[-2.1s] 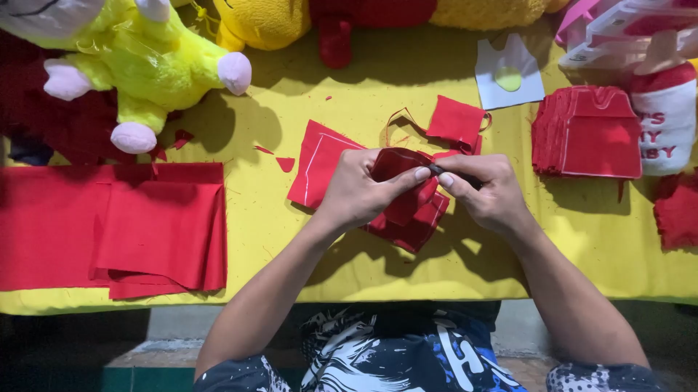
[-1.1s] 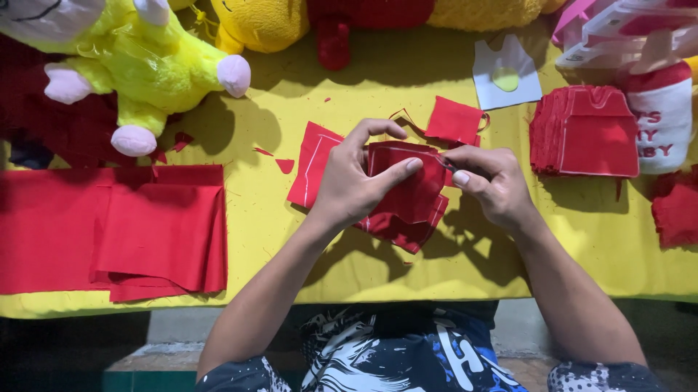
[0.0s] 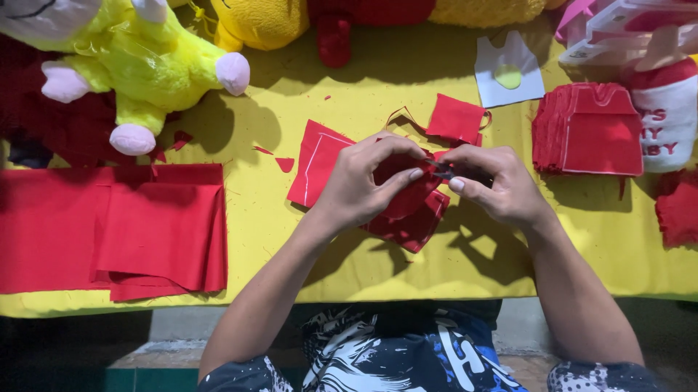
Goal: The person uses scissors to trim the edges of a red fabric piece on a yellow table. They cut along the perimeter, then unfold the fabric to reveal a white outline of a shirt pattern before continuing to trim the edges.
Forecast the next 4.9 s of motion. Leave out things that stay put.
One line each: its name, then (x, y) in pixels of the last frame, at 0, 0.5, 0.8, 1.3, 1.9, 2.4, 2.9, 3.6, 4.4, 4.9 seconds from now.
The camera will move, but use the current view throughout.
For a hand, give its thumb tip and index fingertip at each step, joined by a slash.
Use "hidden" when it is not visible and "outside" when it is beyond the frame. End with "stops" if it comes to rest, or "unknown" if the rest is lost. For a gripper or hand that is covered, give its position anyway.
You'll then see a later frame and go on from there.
red fabric piece with white shirt outline: (408, 189) (408, 186) (408, 188) (408, 189) (412, 194) (414, 199) stops
left hand: (420, 170)/(423, 156) (418, 169)/(422, 156) (420, 170)/(426, 156) (421, 170)/(427, 155) (425, 178)/(433, 160) (428, 181)/(435, 165) (426, 181)/(432, 163) (426, 183)/(431, 159) (428, 184)/(435, 162) (431, 185)/(437, 162)
right hand: (449, 181)/(435, 165) (448, 179)/(435, 163) (448, 178)/(436, 163) (451, 173)/(439, 163) (449, 171)/(437, 167) (450, 176)/(436, 170) (447, 175)/(430, 171) (443, 172)/(425, 176) (442, 176)/(430, 181) (444, 178)/(430, 182)

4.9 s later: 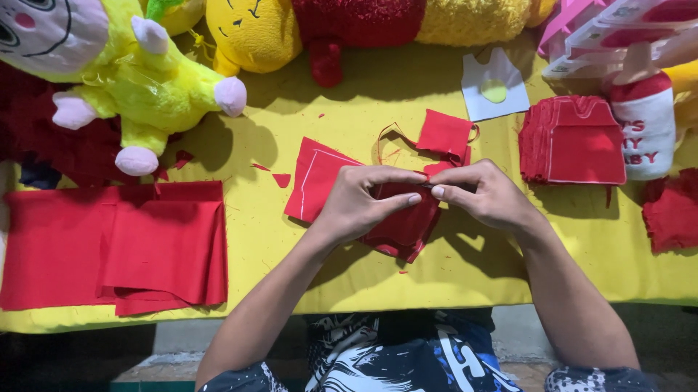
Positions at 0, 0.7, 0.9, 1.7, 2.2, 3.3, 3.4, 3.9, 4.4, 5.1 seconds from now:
left hand: (420, 199)/(424, 177) (420, 201)/(423, 182) (420, 199)/(424, 179) (423, 204)/(428, 181) (427, 207)/(431, 182) (426, 213)/(431, 183) (428, 213)/(433, 184) (428, 214)/(433, 184) (428, 214)/(434, 183) (414, 191)/(417, 178)
right hand: (434, 191)/(420, 195) (432, 195)/(416, 197) (433, 193)/(417, 193) (435, 194)/(419, 196) (435, 197)/(425, 201) (429, 200)/(425, 210) (428, 201)/(424, 209) (428, 200)/(430, 212) (429, 202)/(434, 217) (436, 190)/(448, 207)

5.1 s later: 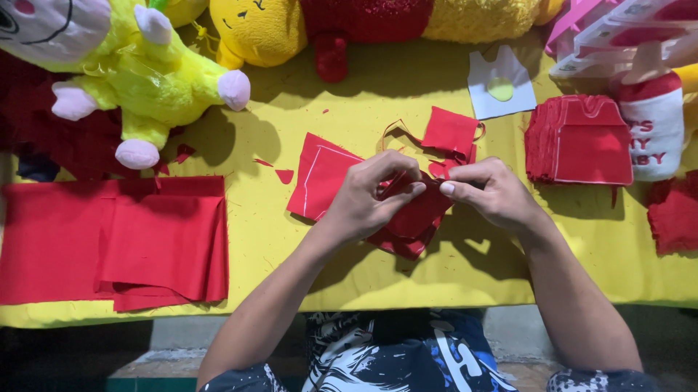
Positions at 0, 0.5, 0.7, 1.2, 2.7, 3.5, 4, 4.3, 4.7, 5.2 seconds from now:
small black thread snips: (444, 182) (440, 183) (439, 183) (439, 182) hidden hidden hidden (441, 185) (446, 174) (463, 138)
left hand: (420, 188)/(423, 175) (421, 185)/(425, 175) (423, 188)/(427, 176) (425, 188)/(428, 169) (431, 195)/(432, 176) (430, 196)/(433, 178) (431, 197)/(433, 179) (431, 196)/(434, 169) (415, 180)/(407, 166) (414, 176)/(419, 169)
right hand: (442, 189)/(454, 206) (440, 190)/(450, 206) (439, 189)/(453, 207) (440, 189)/(446, 204) (432, 191)/(446, 207) (430, 191)/(444, 208) (432, 192)/(440, 208) (431, 191)/(432, 204) (443, 179)/(430, 179) (465, 147)/(455, 142)

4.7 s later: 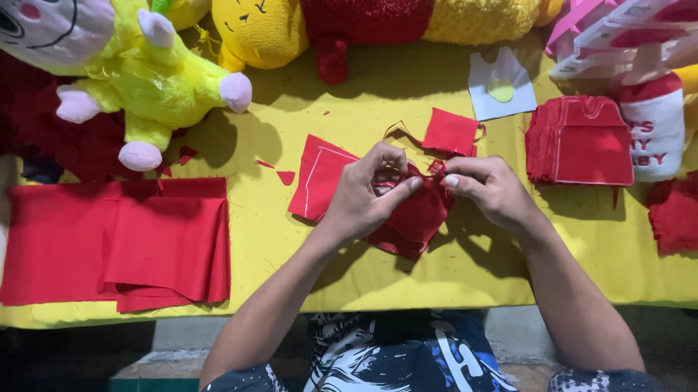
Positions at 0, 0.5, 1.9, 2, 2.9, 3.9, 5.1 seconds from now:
red fabric piece with white shirt outline: (414, 209) (415, 207) (411, 210) (411, 211) (410, 213) (413, 214) (398, 187)
small black thread snips: (446, 175) (463, 139) (444, 183) (444, 184) (445, 184) (444, 186) (481, 162)
left hand: (415, 181)/(407, 167) (414, 178)/(419, 171) (415, 184)/(421, 168) (418, 188)/(425, 172) (422, 195)/(427, 176) (424, 198)/(430, 178) (400, 164)/(395, 151)
right hand: (443, 181)/(431, 180) (465, 149)/(455, 144) (438, 188)/(427, 177) (436, 185)/(425, 178) (436, 185)/(424, 187) (436, 188)/(423, 191) (469, 162)/(460, 158)

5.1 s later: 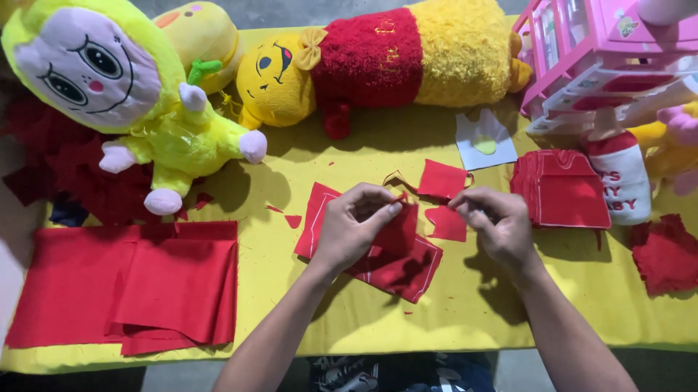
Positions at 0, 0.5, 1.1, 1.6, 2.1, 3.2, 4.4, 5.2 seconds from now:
red fabric piece with white shirt outline: (396, 229) (397, 254) (393, 254) (390, 238) (396, 234) (388, 228) (391, 235) (391, 234)
small black thread snips: (469, 207) (450, 224) (448, 209) (456, 208) (452, 208) (435, 223) stops
left hand: (397, 208)/(392, 197) (418, 231)/(422, 222) (407, 220)/(408, 219) (402, 228)/(399, 216) (406, 212)/(407, 195) (398, 212)/(397, 190) (403, 217)/(403, 196) (402, 216)/(401, 197)
right hand: (459, 207)/(450, 203) (417, 230)/(414, 218) (418, 231)/(414, 222) (425, 221)/(424, 215) (425, 221)/(423, 214) (422, 227)/(411, 213) (425, 221)/(411, 212) (425, 221)/(412, 213)

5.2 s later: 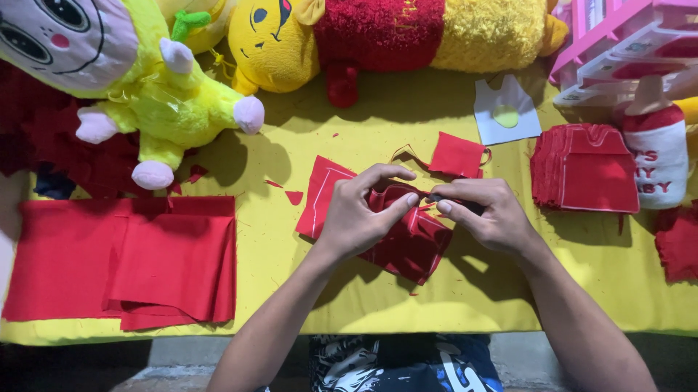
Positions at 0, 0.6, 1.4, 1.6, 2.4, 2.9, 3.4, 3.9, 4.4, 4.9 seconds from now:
left hand: (414, 199)/(415, 178) (412, 198)/(414, 175) (419, 201)/(422, 177) (420, 201)/(422, 178) (422, 202)/(425, 178) (425, 204)/(429, 179) (426, 206)/(429, 179) (423, 209)/(426, 181) (427, 212)/(429, 182) (412, 199)/(411, 169)

